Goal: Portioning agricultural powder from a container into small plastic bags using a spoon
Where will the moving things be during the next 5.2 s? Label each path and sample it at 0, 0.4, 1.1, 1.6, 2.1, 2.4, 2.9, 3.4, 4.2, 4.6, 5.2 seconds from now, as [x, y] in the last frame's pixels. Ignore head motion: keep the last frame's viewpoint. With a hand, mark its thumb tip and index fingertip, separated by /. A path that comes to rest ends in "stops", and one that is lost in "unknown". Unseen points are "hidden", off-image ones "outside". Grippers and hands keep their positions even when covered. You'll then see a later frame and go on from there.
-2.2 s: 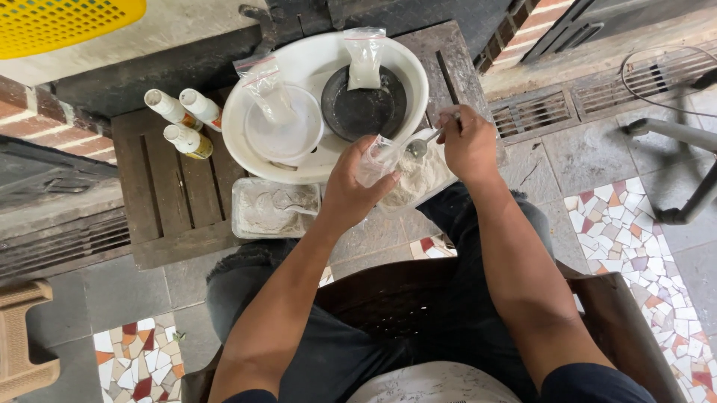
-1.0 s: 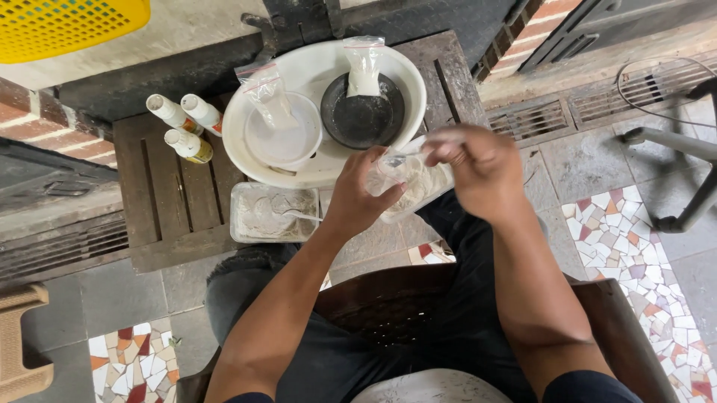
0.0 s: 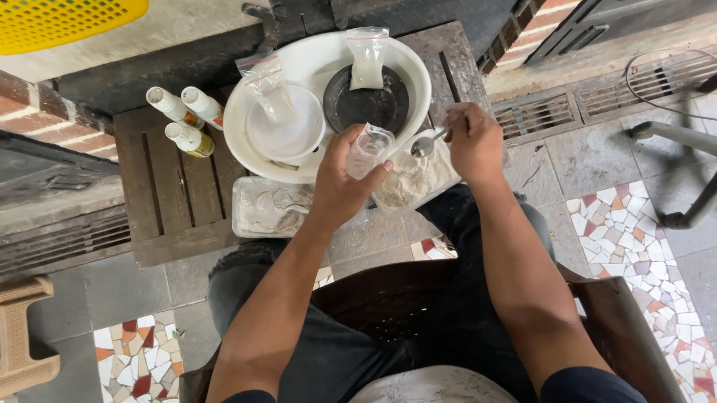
small clear zip bag: [369, 151] [369, 152] [380, 158] [384, 163] [357, 143] [362, 144] [365, 148] [372, 154] stops
metal spoon: [438, 137] [432, 140] [495, 119] [423, 144] [403, 159] [403, 157] [422, 144] [439, 137] [435, 138] [433, 138] [427, 141]
left hand: [390, 168]/[365, 129] [390, 168]/[366, 130] [399, 176]/[377, 137] [407, 179]/[386, 141] [382, 158]/[353, 121] [386, 161]/[358, 122] [388, 163]/[361, 126] [395, 171]/[371, 132] stops
right hand: [455, 114]/[445, 116] [448, 120]/[437, 130] [553, 80]/[534, 82] [450, 136]/[441, 131] [416, 134]/[407, 137] [413, 136]/[406, 143] [440, 124]/[432, 131] [443, 119]/[441, 126] [442, 120]/[444, 133] [440, 118]/[440, 132] [441, 121]/[433, 130]

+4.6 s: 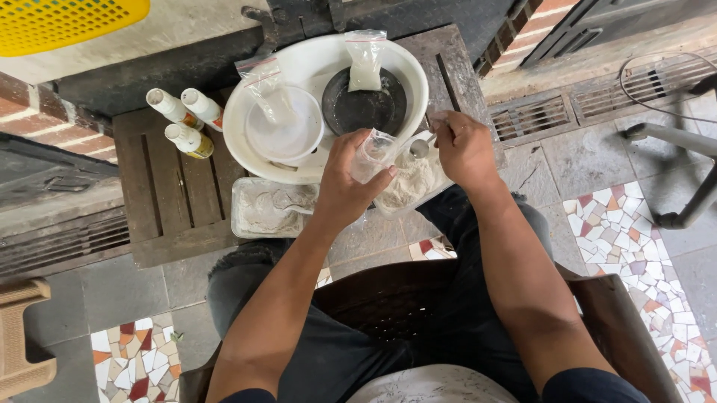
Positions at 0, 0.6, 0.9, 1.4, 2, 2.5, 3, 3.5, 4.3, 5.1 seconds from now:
metal spoon: [431, 139] [425, 142] [430, 141] [476, 126] [416, 148] [439, 136] [418, 145] [429, 140] [426, 142] [484, 120]
left hand: [395, 174]/[371, 134] [394, 174]/[371, 133] [392, 174]/[369, 134] [397, 177]/[374, 137] [405, 181]/[385, 143] [391, 167]/[367, 131] [391, 170]/[367, 132] [390, 170]/[368, 131] [391, 171]/[369, 130] [399, 177]/[377, 138]
right hand: [438, 119]/[438, 133] [439, 122]/[431, 131] [448, 121]/[438, 121] [517, 91]/[499, 86] [431, 143]/[426, 137] [461, 115]/[452, 120] [429, 128]/[425, 134] [441, 121]/[434, 122] [439, 126]/[432, 126] [528, 88]/[516, 78]

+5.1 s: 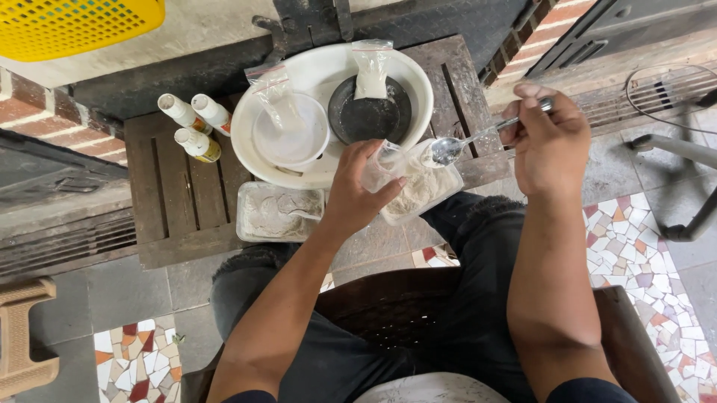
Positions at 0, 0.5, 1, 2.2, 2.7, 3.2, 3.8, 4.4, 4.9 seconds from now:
small clear zip bag: [383, 167] [388, 172] [370, 157] [375, 162] [377, 164] [389, 171] [357, 151] [370, 158] [372, 159]
metal spoon: [488, 131] [419, 157] [427, 155] [436, 146] [449, 145] [468, 135] [433, 153] [430, 143] [423, 147]
left hand: [403, 186]/[382, 146] [412, 188]/[391, 149] [393, 173]/[368, 136] [397, 179]/[374, 141] [399, 183]/[377, 143] [408, 188]/[388, 151] [380, 165]/[352, 129] [394, 173]/[367, 134] [395, 174]/[369, 136]
right hand: [532, 100]/[521, 90] [436, 153]/[430, 149] [444, 134]/[438, 139] [449, 130]/[442, 138] [471, 120]/[458, 122] [517, 103]/[501, 100] [453, 131]/[443, 134] [429, 144]/[422, 142] [424, 153]/[420, 149]

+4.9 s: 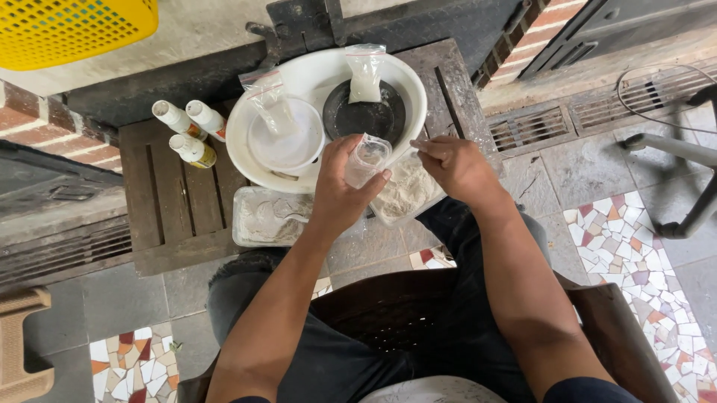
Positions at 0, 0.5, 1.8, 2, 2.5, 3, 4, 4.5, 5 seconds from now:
small clear zip bag: [366, 161] [396, 194] [393, 191] [365, 170] [365, 168] [378, 176] [354, 164] stops
metal spoon: [418, 149] [441, 151] [430, 154] [429, 153] [439, 148] [475, 133] [416, 157] [395, 167] [424, 154]
left hand: [390, 176]/[363, 139] [418, 218]/[400, 172] [413, 217]/[392, 169] [382, 188]/[360, 144] [385, 187]/[357, 147] [396, 193]/[376, 152] [377, 184]/[351, 142] stops
right hand: [419, 155]/[414, 151] [445, 133]/[441, 134] [442, 135]/[438, 136] [439, 136]/[438, 146] [459, 123]/[447, 126] [527, 94]/[511, 90] [426, 138]/[421, 143] [403, 151]/[401, 151] [434, 136]/[430, 146]

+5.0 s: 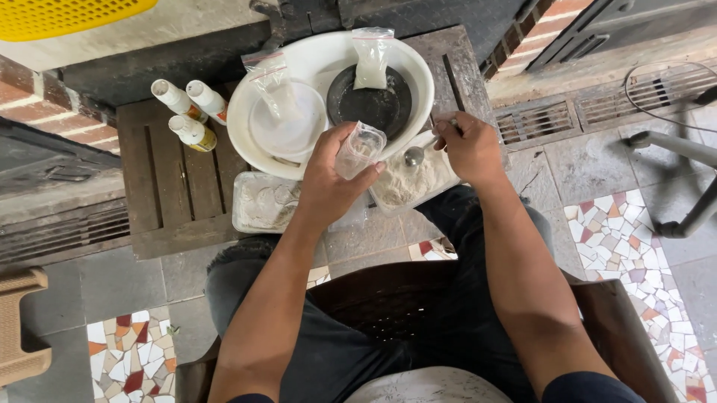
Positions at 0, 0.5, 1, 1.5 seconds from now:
right hand: [441, 125]/[437, 136] [446, 123]/[440, 128] [451, 121]/[444, 126] [455, 121]/[446, 124]

